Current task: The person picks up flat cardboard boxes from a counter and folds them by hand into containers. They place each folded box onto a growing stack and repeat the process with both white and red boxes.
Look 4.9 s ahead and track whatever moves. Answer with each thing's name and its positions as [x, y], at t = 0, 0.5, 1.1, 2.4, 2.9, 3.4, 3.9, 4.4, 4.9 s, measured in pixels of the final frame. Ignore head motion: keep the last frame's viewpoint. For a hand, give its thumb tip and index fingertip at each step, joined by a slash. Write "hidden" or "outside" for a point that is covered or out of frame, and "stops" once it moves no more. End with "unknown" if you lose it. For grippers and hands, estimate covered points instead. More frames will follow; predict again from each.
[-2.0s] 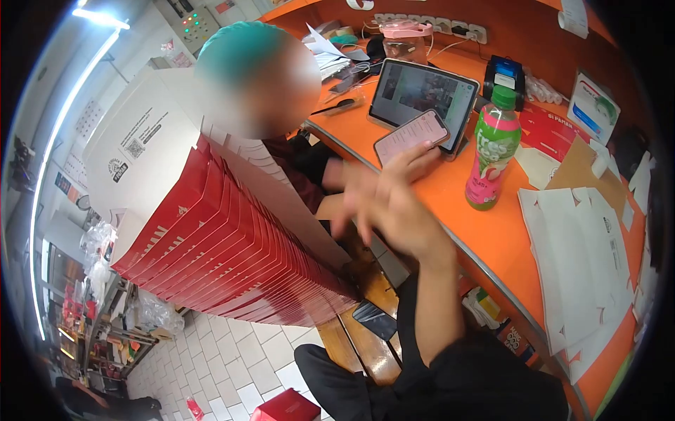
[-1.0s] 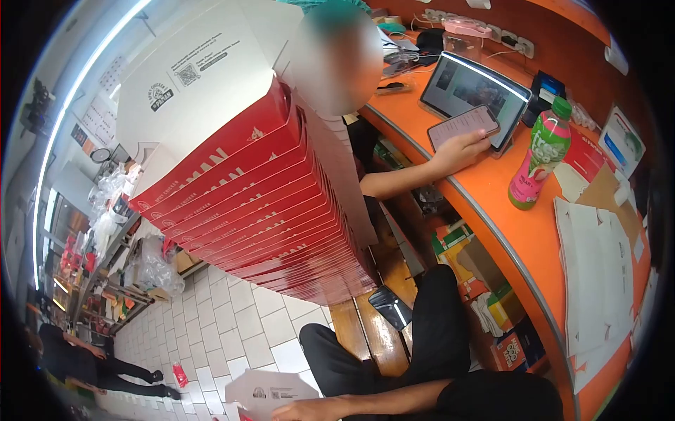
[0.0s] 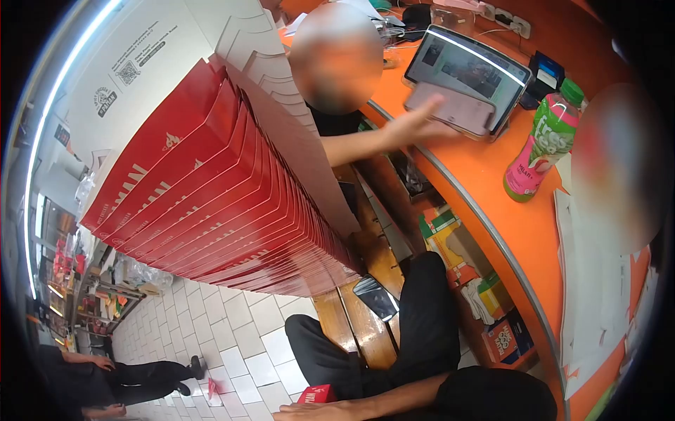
red and white cardboard food box: [314, 398] [290, 399] [260, 398] [196, 368] [412, 44] [530, 78] [526, 23] outside [156, 84]

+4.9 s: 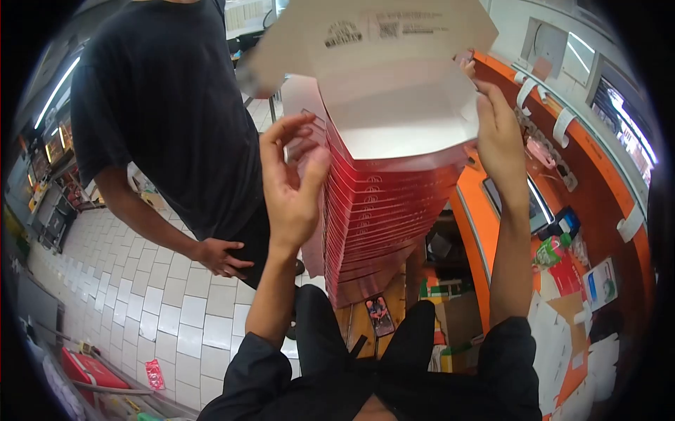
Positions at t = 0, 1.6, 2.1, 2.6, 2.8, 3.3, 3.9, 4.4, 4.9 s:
red and white cardboard food box: [385, 89] [362, 101] [360, 113] [358, 128] [378, 137] [384, 108] stops
red and white cardboard food box: [548, 353] [548, 353] [548, 353] [548, 353] [548, 353] [548, 353] [548, 353] [551, 347] [588, 356]
left hand: [333, 154]/[303, 114] [293, 106]/[284, 95] unknown
right hand: [481, 95]/[472, 83] [425, 99]/[422, 90] unknown

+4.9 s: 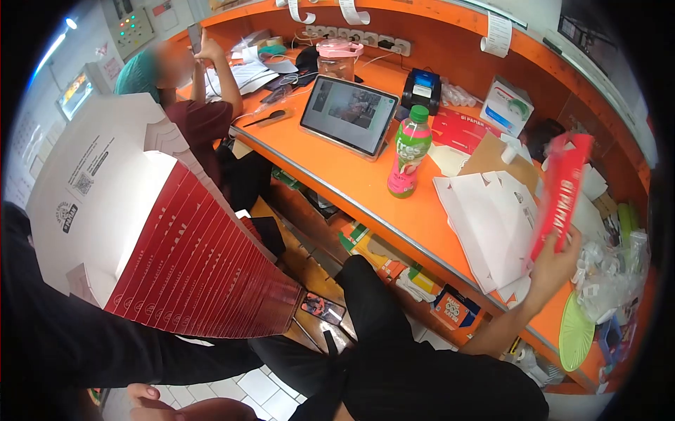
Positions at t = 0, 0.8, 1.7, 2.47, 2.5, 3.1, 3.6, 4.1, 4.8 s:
red and white cardboard food box: [554, 205] [474, 181] [384, 309] [355, 282] [356, 281] [347, 296] [340, 275] [332, 276] hidden
left hand: outside [336, 343]/[247, 249] [377, 334]/[330, 300] [343, 304]/[327, 296] [344, 299]/[326, 291] [338, 280]/[344, 279] [331, 279]/[345, 273] [331, 278]/[345, 269] [371, 337]/[373, 314]
right hand: [557, 226]/[565, 222] [476, 265]/[491, 227] [380, 314]/[370, 312] [405, 303]/[409, 288] [404, 302]/[407, 287] [376, 310]/[360, 301] [355, 304]/[350, 284] [349, 303]/[345, 285] [365, 297]/[356, 286]

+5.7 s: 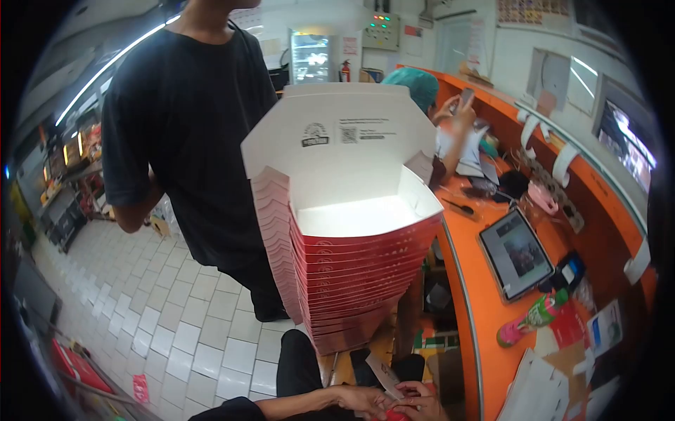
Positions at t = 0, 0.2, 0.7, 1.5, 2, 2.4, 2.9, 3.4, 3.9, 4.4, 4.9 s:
red and white cardboard food box: [390, 395] [388, 400] [406, 375] [391, 405] [380, 403] [390, 391] [397, 370] [397, 372] [422, 363] [470, 401] [576, 277]
left hand: [387, 417]/[389, 417] [395, 412]/[402, 410] [356, 387]/[368, 382] [361, 409]/[360, 406] [359, 411]/[363, 411] [378, 385]/[385, 382] [390, 362]/[403, 359] [399, 350]/[409, 351] [410, 403]/[413, 402] [398, 418]/[410, 410] [343, 387]/[355, 390]
right hand: [405, 407]/[403, 403] [401, 403]/[399, 393] [445, 385]/[453, 374] [402, 401]/[403, 386] [390, 399]/[391, 389] [386, 406]/[392, 386] [405, 383]/[414, 381] [401, 391]/[409, 379] [432, 402]/[470, 377] [544, 397]/[529, 375] [571, 332]/[577, 307]

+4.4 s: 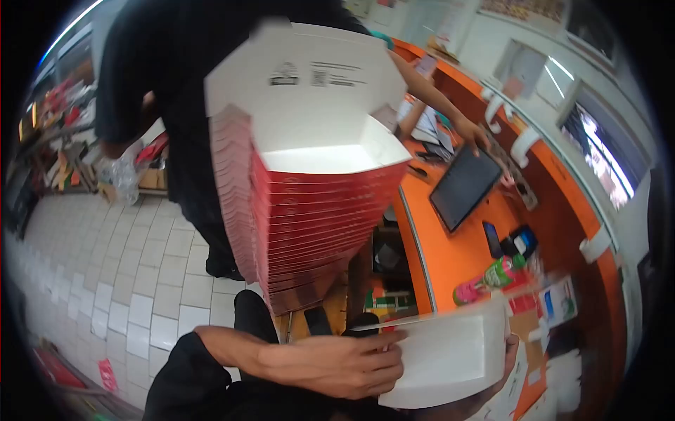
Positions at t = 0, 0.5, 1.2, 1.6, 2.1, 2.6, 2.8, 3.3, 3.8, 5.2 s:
red and white cardboard food box: [443, 356] [537, 243] [346, 81] [347, 80] [327, 85] [336, 97] [324, 88] [337, 94] [327, 85] [328, 101]
left hand: [373, 376]/[384, 367] [336, 340]/[358, 340] [233, 99]/[234, 93] [234, 98]/[241, 94] [236, 89]/[244, 83] [240, 93]/[248, 83] [237, 91]/[246, 86] [240, 92]/[247, 88] [243, 95]/[249, 91] [249, 94]/[226, 60]
right hand: [515, 352]/[496, 331] [535, 292]/[538, 270] [442, 95]/[448, 79] [428, 102]/[432, 87] [412, 108]/[422, 83] [396, 104]/[401, 100] [387, 90]/[391, 85] [390, 75]/[407, 85] [275, 97]/[290, 90] [414, 161]/[387, 126]

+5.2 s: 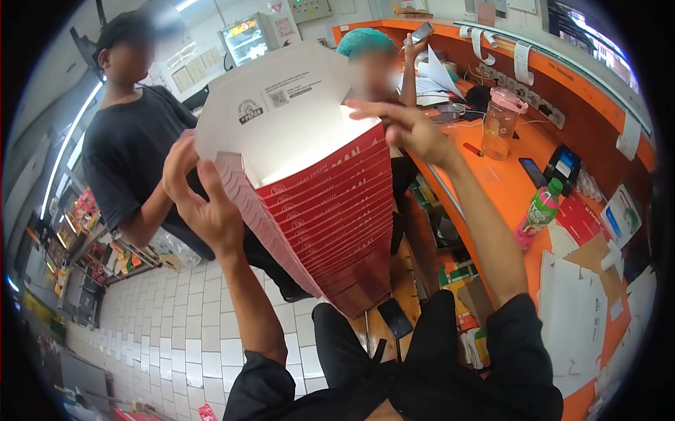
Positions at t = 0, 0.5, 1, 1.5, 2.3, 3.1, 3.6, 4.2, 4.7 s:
red and white cardboard food box: [572, 316] [572, 316] [572, 316] [570, 311] [589, 307] [611, 332] [609, 313] [604, 363] [605, 316]
left hand: [219, 153]/[193, 137] [287, 178]/[278, 174] [314, 389]/[335, 386] [391, 341]/[395, 345] [394, 338]/[395, 341] [407, 342]/[406, 345] [503, 349]/[524, 336] [526, 362]/[549, 335] [513, 294]/[534, 269]
right hand: [382, 136]/[353, 115] [375, 157]/[379, 103] [545, 305]/[555, 301] [566, 309]/[566, 313] [600, 322]/[609, 310] [603, 346]/[606, 352] [590, 334]/[595, 332] unknown

